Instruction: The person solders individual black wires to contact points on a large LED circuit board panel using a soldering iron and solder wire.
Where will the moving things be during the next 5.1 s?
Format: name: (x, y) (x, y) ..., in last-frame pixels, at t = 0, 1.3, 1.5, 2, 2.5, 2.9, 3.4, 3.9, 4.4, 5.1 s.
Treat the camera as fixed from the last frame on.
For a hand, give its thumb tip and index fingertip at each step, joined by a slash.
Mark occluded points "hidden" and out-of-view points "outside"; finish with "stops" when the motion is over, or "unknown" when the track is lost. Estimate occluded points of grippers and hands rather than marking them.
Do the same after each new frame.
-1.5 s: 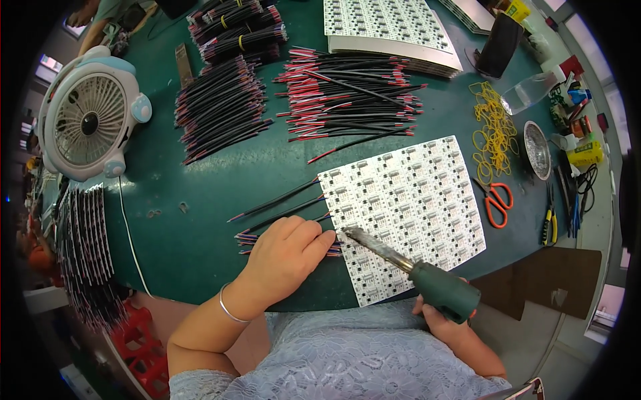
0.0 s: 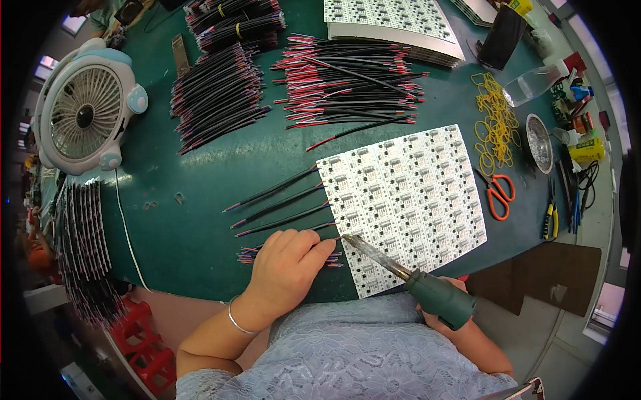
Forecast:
green soldering gun: (427, 290) (430, 292) (430, 293) (429, 296) (457, 286) (463, 283) (461, 281) (461, 278) (461, 277) (448, 300)
small bunch of black wires with purple tips: (288, 257) (289, 257) (289, 257) (289, 256) (288, 257) (284, 260) (283, 261) (279, 256) (270, 265) (299, 273)
right hand: (417, 302)/(418, 287) (421, 307)/(422, 291) (417, 308)/(419, 296) (415, 310)/(417, 298) (438, 310)/(436, 290) (454, 312)/(443, 276) (445, 308)/(440, 275) (450, 308)/(441, 275) (448, 307)/(442, 273) (435, 320)/(431, 312)

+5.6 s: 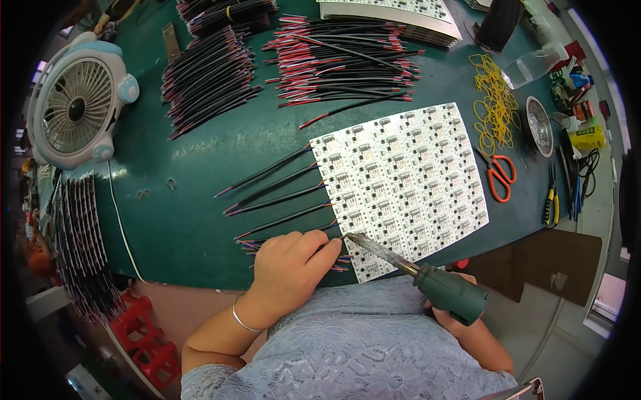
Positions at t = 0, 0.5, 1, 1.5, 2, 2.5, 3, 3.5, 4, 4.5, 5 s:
green soldering gun: (436, 283) (443, 287) (436, 286) (436, 290) (461, 286) (441, 294) (430, 296) (451, 294) (433, 296) (434, 299) (459, 293)
small bunch of black wires with purple tips: (294, 255) (294, 254) (294, 247) (295, 247) (293, 263) (297, 273) (298, 277) (296, 276) (296, 272) (297, 274) (297, 280)
left hand: (323, 257)/(334, 246) (324, 258)/(333, 246) (326, 254)/(331, 250) (326, 253)/(331, 250) (319, 275)/(332, 261) (327, 276)/(339, 260) (326, 276)/(335, 259) (325, 274)/(338, 260) (324, 266)/(325, 266) (323, 267)/(324, 270) (329, 283)/(334, 272)
right hand: (428, 301)/(428, 292) (430, 305)/(429, 293) (430, 305)/(428, 295) (428, 310)/(428, 301) (444, 313)/(444, 294) (432, 316)/(430, 304) (430, 313)/(427, 303) (439, 316)/(437, 301) (428, 315)/(427, 302) (426, 321)/(427, 303) (452, 323)/(451, 288)

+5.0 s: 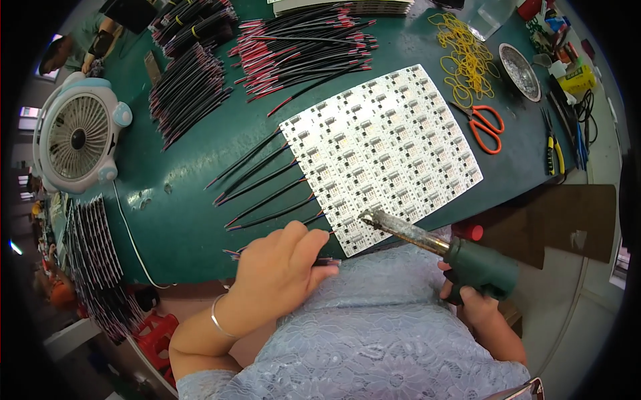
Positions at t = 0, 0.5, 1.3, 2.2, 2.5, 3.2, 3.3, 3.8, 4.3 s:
green soldering gun: (464, 259) (441, 276) (449, 275) (475, 258) (514, 203) (506, 187) (506, 187) (505, 192) (504, 193)
small bunch of black wires with purple tips: (284, 258) (297, 269) (300, 270) (301, 269) (292, 254) hidden hidden hidden hidden
left hand: (317, 260)/(319, 247) (326, 265)/(334, 253) (322, 264)/(329, 253) (321, 263)/(324, 259) (306, 250)/(330, 227) (341, 92)/(328, 98) (341, 94)/(325, 101) (343, 95)/(326, 104) (346, 96)/(332, 106)
right hand: (460, 293)/(455, 255) (438, 300)/(434, 286) (441, 299)/(436, 287) (467, 289)/(461, 256) (517, 218)/(498, 205) (506, 206)/(488, 193) (505, 206)/(486, 193) (504, 211)/(486, 195) (502, 215)/(485, 197)

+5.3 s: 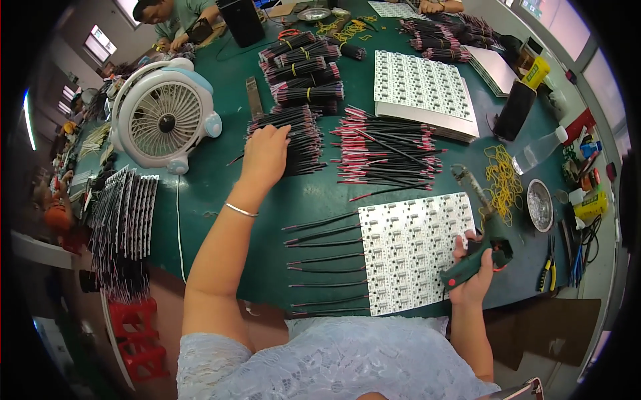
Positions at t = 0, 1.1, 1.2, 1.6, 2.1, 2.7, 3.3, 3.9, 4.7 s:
green soldering gun: (492, 240) (486, 250) (486, 249) (486, 249) (488, 247) (493, 246) (487, 254) stops
small bunch of black wires with red and white tips: hidden (388, 121) (380, 120) (330, 108) (272, 146) (200, 214) (221, 234) (216, 203) (230, 180)
left hand: (285, 142)/(288, 128) (395, 133)/(396, 127) (395, 129)/(396, 125) (343, 117)/(345, 111) (284, 161)/(285, 157) (211, 219)/(201, 225) (215, 234)/(234, 225) (221, 216)/(220, 208) (233, 163)/(228, 147)
right hand: (490, 250)/(479, 236) (482, 263)/(471, 249) (483, 262)/(471, 249) (484, 260)/(471, 248) (489, 253)/(475, 241) stops

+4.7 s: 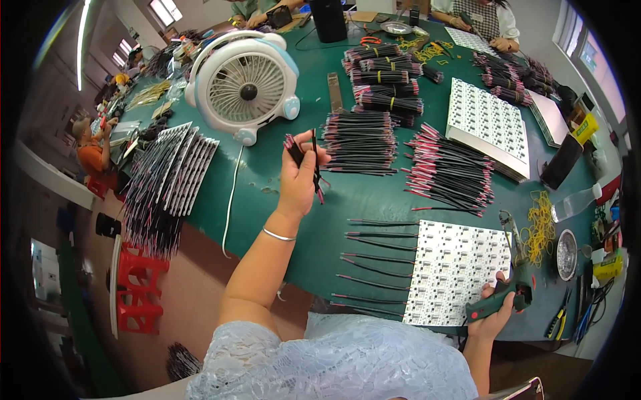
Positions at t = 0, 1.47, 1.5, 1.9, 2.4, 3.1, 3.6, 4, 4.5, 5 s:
green soldering gun: (513, 288) (475, 300) (473, 301) (468, 302) (478, 299) (481, 301) (468, 304) (476, 304) (497, 303) (472, 311)
small bunch of black wires with red and white tips: (304, 164) (395, 232) (394, 232) (393, 233) (394, 232) (396, 232) (395, 229) (395, 229) (392, 243) (390, 246)
left hand: (312, 149)/(310, 133) (411, 243)/(424, 235) (411, 243)/(423, 235) (410, 242)/(421, 236) (411, 242)/(422, 236) (412, 242)/(422, 236) (413, 241)/(424, 237) (412, 242)/(422, 238) (404, 258)/(422, 242) (408, 256)/(419, 248)
right hand: (513, 292)/(507, 277) (460, 318)/(461, 306) (457, 320)/(460, 307) (453, 322)/(457, 308) (462, 318)/(464, 307) (460, 320)/(462, 306) (455, 324)/(458, 310) (462, 321)/(465, 303) (486, 318)/(484, 301) (459, 327)/(461, 316)

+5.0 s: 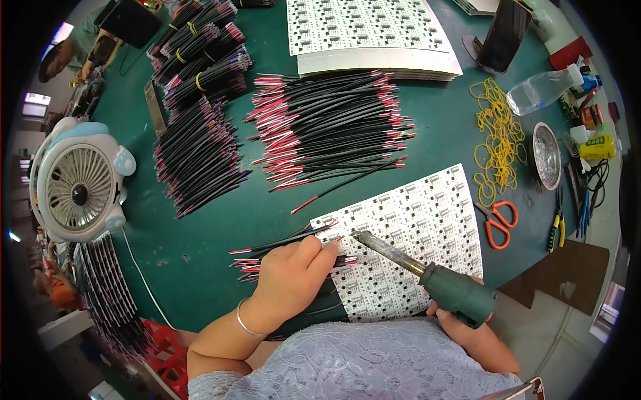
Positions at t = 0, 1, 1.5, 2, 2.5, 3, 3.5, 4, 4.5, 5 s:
green soldering gun: (441, 284) (428, 287) (443, 286) (429, 288) (438, 288) (451, 291) (463, 289) (444, 297) (447, 295) (436, 296)
small bunch of black wires with red and white tips: (293, 266) (294, 265) (294, 264) (293, 259) (291, 254) (291, 255) (293, 280) (302, 281) stops
right hand: (430, 308)/(428, 297) (427, 310)/(422, 296) (431, 311)/(432, 289) (425, 317)/(425, 299) (435, 309)/(431, 297) (427, 320)/(429, 300) (446, 321)/(442, 289) (432, 323)/(430, 303) (434, 318)/(431, 306) (426, 321)/(427, 298)

